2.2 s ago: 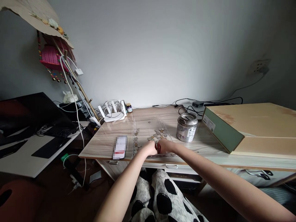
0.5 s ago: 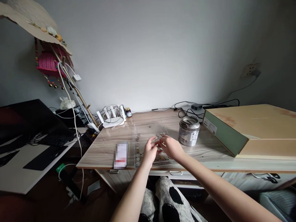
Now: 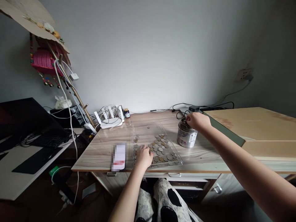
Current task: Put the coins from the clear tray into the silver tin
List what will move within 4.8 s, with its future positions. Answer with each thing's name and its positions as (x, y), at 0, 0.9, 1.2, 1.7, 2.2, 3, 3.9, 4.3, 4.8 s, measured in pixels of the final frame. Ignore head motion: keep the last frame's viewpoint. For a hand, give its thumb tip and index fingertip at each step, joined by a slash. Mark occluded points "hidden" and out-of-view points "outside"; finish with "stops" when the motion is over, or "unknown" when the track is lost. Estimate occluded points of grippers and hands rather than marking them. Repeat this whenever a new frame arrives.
small coin: hidden hidden hidden (150, 151) (148, 148) (188, 119) hidden hidden hidden
left hand: (152, 153)/(150, 148) (151, 155)/(152, 154) (154, 159)/(153, 158) (150, 152)/(152, 154) (150, 149)/(151, 149) (149, 153)/(149, 149) (154, 165)/(153, 158) (153, 163)/(153, 158) (157, 164)/(160, 164)
right hand: (188, 120)/(188, 121) (161, 163)/(157, 159) (160, 164)/(157, 165) (187, 120)/(185, 119) (180, 122)/(176, 121) (188, 119)/(186, 119) (169, 161)/(164, 157) (168, 162)/(163, 159) (165, 163)/(163, 165)

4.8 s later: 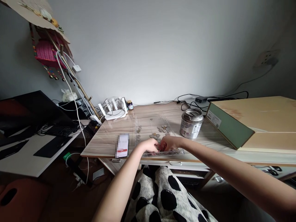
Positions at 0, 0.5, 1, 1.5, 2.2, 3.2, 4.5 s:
handful of coins: hidden hidden (151, 139) (151, 138) (153, 138) (156, 137) (158, 138)
left hand: (158, 153)/(161, 153) (157, 145)/(159, 143) (151, 133)/(151, 134) (151, 134)/(152, 133) (152, 134)/(155, 133) (158, 133)/(158, 136) (159, 135)/(160, 136)
right hand: (166, 152)/(164, 153) (167, 145)/(167, 145) (176, 147)/(172, 147) (176, 147)/(175, 149) (156, 133)/(155, 134) (162, 129)/(160, 129) (162, 133)/(159, 135)

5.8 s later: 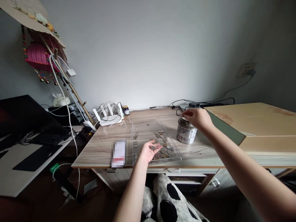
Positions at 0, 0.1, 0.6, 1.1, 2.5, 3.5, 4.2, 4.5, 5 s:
small coin: (183, 115) (188, 118) hidden hidden hidden hidden hidden hidden hidden
left hand: (154, 145)/(155, 140) (152, 143)/(154, 140) (145, 139)/(151, 139) (146, 139)/(153, 138) (145, 138)/(152, 137) (148, 138)/(156, 138) (151, 133)/(150, 131) (150, 151)/(150, 150) (150, 155)/(150, 151)
right hand: (181, 118)/(181, 118) (189, 117)/(188, 117) (153, 148)/(151, 147) (178, 120)/(176, 120) (190, 117)/(191, 119) (187, 115)/(186, 116) (153, 140)/(151, 139) (158, 151)/(155, 146) (159, 160)/(155, 153)

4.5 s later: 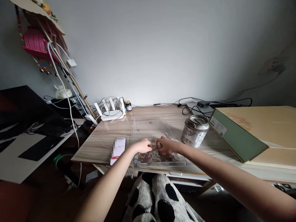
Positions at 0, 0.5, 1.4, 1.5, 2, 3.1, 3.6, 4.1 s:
left hand: (151, 151)/(151, 151) (151, 155)/(152, 152) (155, 162)/(156, 161) (156, 162)/(157, 161) (154, 146)/(154, 145) (157, 146)/(159, 145) (157, 147)/(160, 146) (161, 146)/(159, 148)
right hand: (160, 153)/(157, 147) (160, 163)/(157, 154) (166, 163)/(160, 162) (166, 164)/(161, 162) (158, 147)/(158, 147) (192, 119)/(190, 119) (168, 132)/(166, 132) (198, 118)/(195, 117)

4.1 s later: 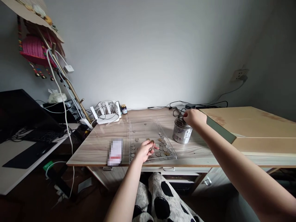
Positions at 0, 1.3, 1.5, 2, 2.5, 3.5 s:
left hand: (155, 143)/(154, 145) (155, 146)/(155, 142) (155, 145)/(154, 144) (154, 142)/(155, 144) (151, 142)/(154, 142) (150, 142)/(150, 139)
right hand: (185, 118)/(183, 117) (185, 118)/(186, 118) (185, 119)/(186, 119) (154, 144)/(154, 145) (186, 118)/(185, 117) (186, 118)/(186, 118)

